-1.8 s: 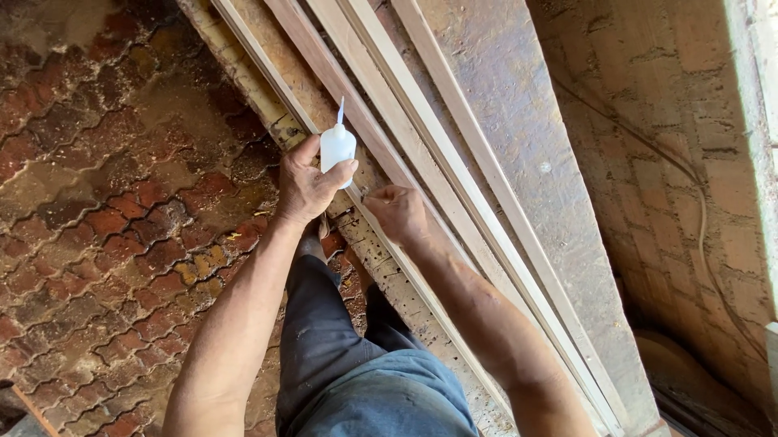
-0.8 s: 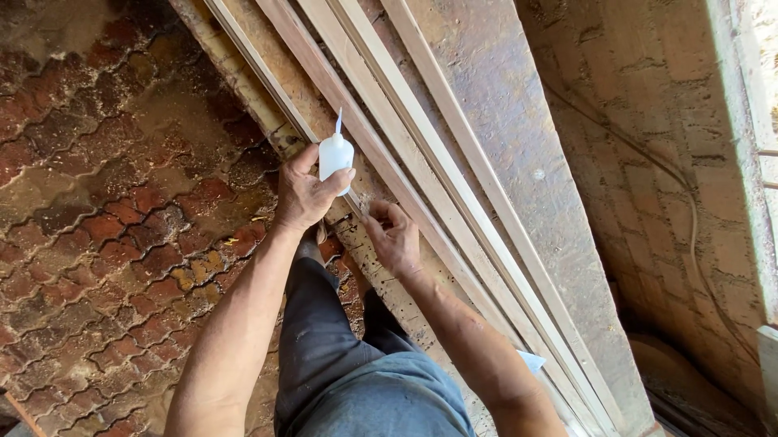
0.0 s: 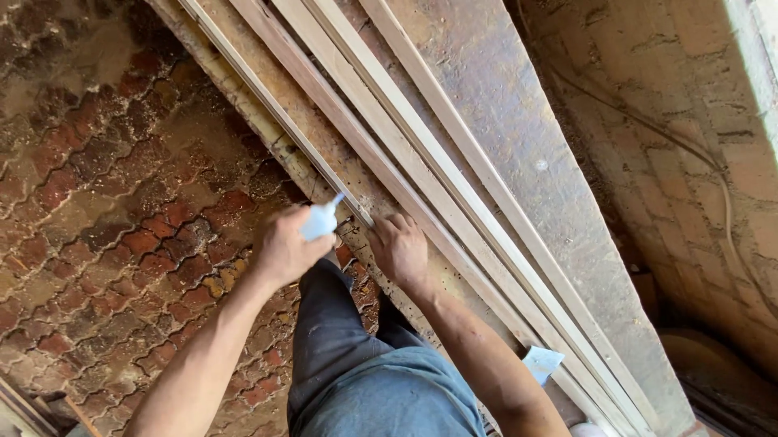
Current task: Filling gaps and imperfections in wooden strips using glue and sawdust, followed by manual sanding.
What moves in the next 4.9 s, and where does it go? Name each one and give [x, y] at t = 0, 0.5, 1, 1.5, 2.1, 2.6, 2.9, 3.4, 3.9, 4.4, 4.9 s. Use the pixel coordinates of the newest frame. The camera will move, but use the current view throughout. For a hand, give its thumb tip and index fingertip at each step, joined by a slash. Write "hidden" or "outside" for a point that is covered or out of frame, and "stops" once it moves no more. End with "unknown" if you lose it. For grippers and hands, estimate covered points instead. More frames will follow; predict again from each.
white glue bottle: [320, 221] [324, 233] [328, 230] [319, 218] [252, 181] [244, 151] [245, 122] [253, 120] [301, 184] [290, 174] [289, 180]
pale wooden strip with knots: [365, 218] [373, 226] [378, 228] [384, 235] [415, 259] [423, 254] [424, 250] [424, 252] [421, 258] [423, 255] [423, 240]
left hand: [330, 235]/[320, 220] [331, 245]/[320, 242] [336, 241]/[324, 240] [332, 228]/[322, 217] [264, 190]/[257, 178] [257, 160]/[248, 150] [256, 130]/[247, 118] [263, 131]/[258, 125] [310, 196]/[297, 189] [297, 186]/[289, 180] [299, 191]/[294, 185]
right hand: [367, 232]/[374, 215] [382, 251]/[389, 232] [386, 251]/[392, 230] [388, 259]/[397, 240] [431, 296]/[440, 287] [445, 295]/[444, 291] [444, 287]/[446, 284] [438, 283]/[440, 282] [435, 285]/[436, 279] [433, 281]/[435, 277] [425, 267]/[434, 252]

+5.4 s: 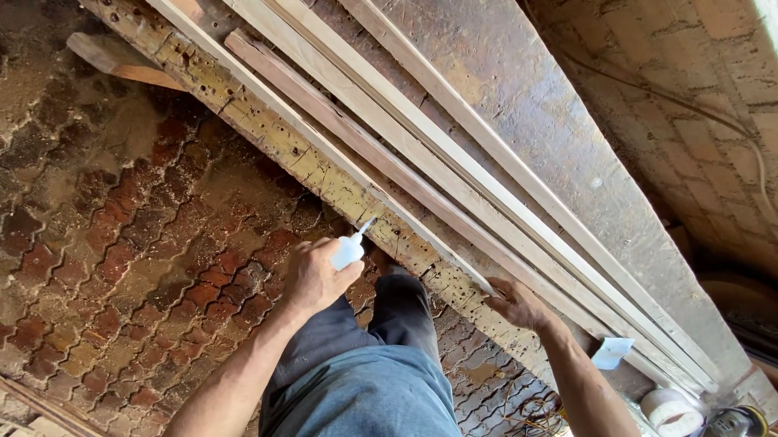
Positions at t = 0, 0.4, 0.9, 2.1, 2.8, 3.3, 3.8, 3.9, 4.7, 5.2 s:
white glue bottle: [346, 250] [346, 248] [371, 248] [340, 230] [373, 229] [538, 269] [664, 285] [669, 273] [630, 322] [630, 322]
pale wooden strip with knots: [468, 269] [465, 274] [465, 276] [467, 273] [471, 276] [459, 266] [484, 313] stops
blue sandpaper piece: [611, 352] [611, 352] [611, 352] [611, 352] [611, 352] [611, 352] [611, 352] [611, 352] [614, 346] [418, 367]
white cup of sawdust: [671, 414] [671, 414] [671, 414] [671, 414] [671, 414] [671, 414] [671, 414] [664, 433] [684, 384] [600, 287]
left hand: [361, 264]/[351, 250] [354, 260]/[344, 249] [376, 261]/[364, 254] [349, 242]/[336, 236] [369, 245]/[359, 222] [470, 258]/[475, 227] [587, 243]/[592, 234] [595, 234]/[596, 228] [596, 330]/[581, 340] [410, 348]/[404, 355]
right hand: [482, 299]/[473, 285] [471, 300]/[489, 282] [470, 298]/[487, 275] [474, 297]/[488, 275] [477, 295]/[494, 277] [474, 292]/[488, 272] outside [631, 436]/outside [630, 386]/[634, 385] [546, 291]/[542, 281]

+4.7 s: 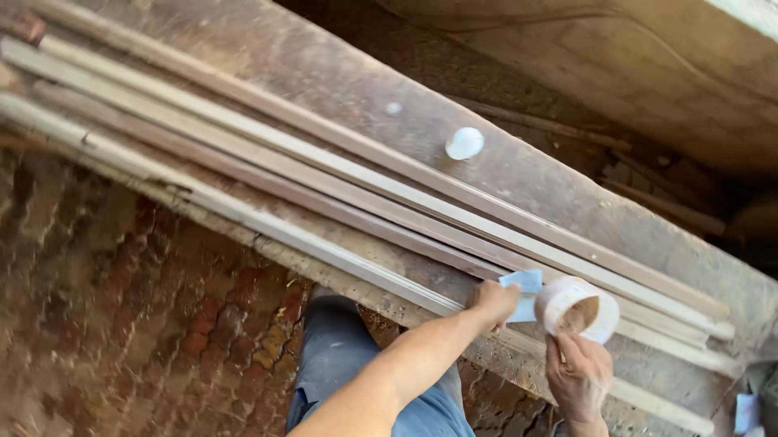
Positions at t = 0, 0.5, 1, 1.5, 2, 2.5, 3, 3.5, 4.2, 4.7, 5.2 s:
pale wooden strip with knots: [362, 269] [362, 269] [362, 269] [362, 269] [362, 269] [359, 314] [360, 281] [349, 281] [338, 287] [329, 276] [325, 267]
blue sandpaper piece: [523, 295] [268, 350] [251, 356] [239, 372] [247, 389] [238, 369] [168, 261] [193, 228] [149, 241] [226, 267] [163, 224]
white cup of sawdust: [576, 311] [387, 203] [389, 210] [386, 256] stops
left hand: [511, 286]/[504, 303] [282, 340]/[281, 349] [245, 368]/[250, 377] [239, 385]/[250, 369] [246, 406]/[253, 396] [235, 384]/[242, 381] [179, 262]/[175, 267] [213, 253]/[209, 248] [151, 242]/[175, 240] [214, 273]/[209, 250] [161, 228]/[163, 218]
right hand: [548, 337]/[554, 335] [384, 242]/[382, 233] [392, 222]/[395, 219] [384, 231]/[390, 230] [235, 239]/[241, 241] [227, 252]/[235, 249] [308, 303]/[311, 267] [305, 302]/[308, 265] [302, 304]/[305, 267] [303, 298]/[305, 262] [306, 290]/[307, 254]

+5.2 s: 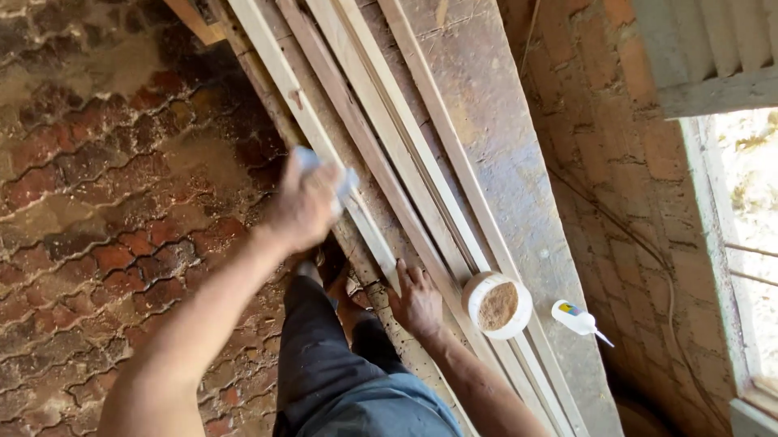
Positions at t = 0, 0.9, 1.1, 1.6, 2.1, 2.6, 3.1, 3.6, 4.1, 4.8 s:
white glue bottle: [574, 318] [574, 318] [596, 311] [426, 364] [317, 290] [320, 275] [311, 264] [304, 254] [281, 203] [263, 231]
pale wooden strip with knots: [394, 277] [396, 294] [396, 294] [396, 294] [404, 327] [408, 328] [406, 328] [409, 340] [412, 345] [422, 307]
blue sandpaper piece: [323, 177] [427, 259] stops
left hand: [347, 193]/[341, 180] [418, 274]/[410, 256] [415, 306]/[415, 289] [419, 369]/[413, 355] [326, 296]/[314, 282] [325, 281]/[316, 271] [318, 271]/[310, 261] [308, 259]/[300, 251] [293, 212]/[283, 204] [284, 239]/[278, 229]
right hand: [389, 297]/[402, 265] [555, 306]/[586, 316] [573, 301]/[598, 301] [410, 363]/[421, 327] [399, 342]/[411, 311] [401, 339]/[413, 307] [402, 339]/[414, 309] [404, 347]/[417, 314] [409, 352]/[422, 315] [427, 337]/[438, 312]

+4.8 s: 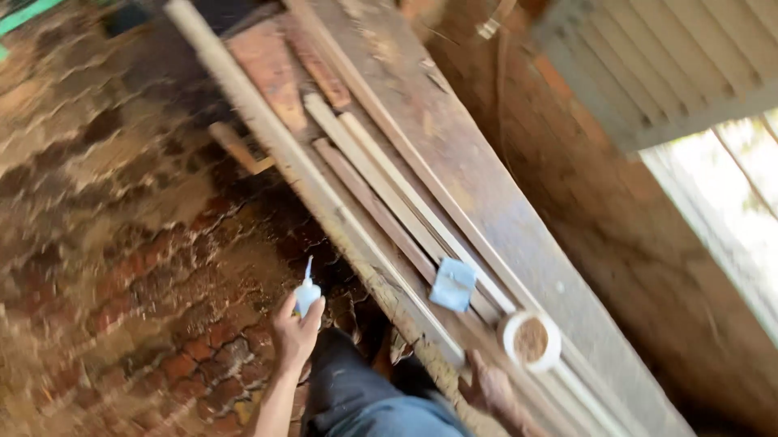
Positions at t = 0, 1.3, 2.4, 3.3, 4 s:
white glue bottle: [306, 296] [352, 366] [412, 326] [404, 346] [408, 342]
pale wooden strip with knots: [450, 350] [540, 220] [628, 303] stops
long tan wooden strip: [504, 277] [504, 277] [504, 277] [504, 292] [498, 275]
white cup of sawdust: [530, 340] [530, 340] [522, 404] outside outside
left hand: [323, 302]/[317, 294] [363, 373]/[352, 355] [426, 342]/[424, 320] [420, 361]/[412, 350] [424, 354]/[415, 338]
right hand: [462, 383]/[468, 357] [512, 234]/[527, 209] [515, 401]/[513, 380] [539, 365]/[547, 346] [553, 363]/[546, 354]

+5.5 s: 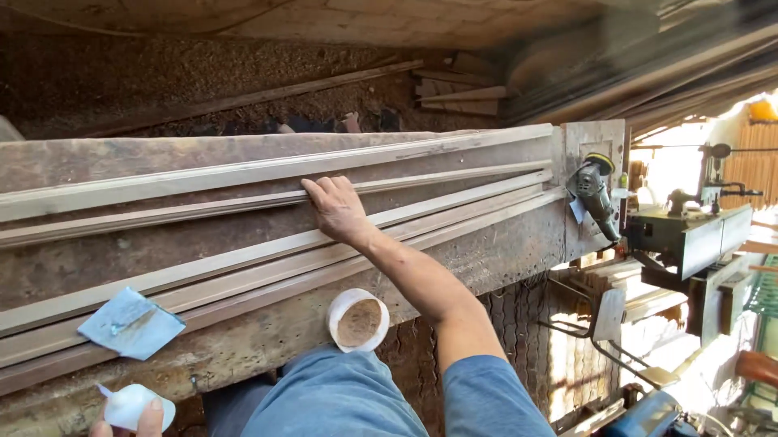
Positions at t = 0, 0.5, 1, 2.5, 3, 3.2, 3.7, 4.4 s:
white glue bottle: hidden [142, 409] [158, 395] [317, 268] [327, 265] [330, 265] [340, 259] [346, 264]
long tan wooden strip: [158, 215] [146, 216] [57, 254] [113, 257] [128, 257] stops
right hand: [313, 201]/[304, 182] [302, 212]/[299, 182] [218, 226]/[209, 212] [387, 230]/[383, 207] [425, 250]/[433, 232] [443, 270]/[457, 251] stops

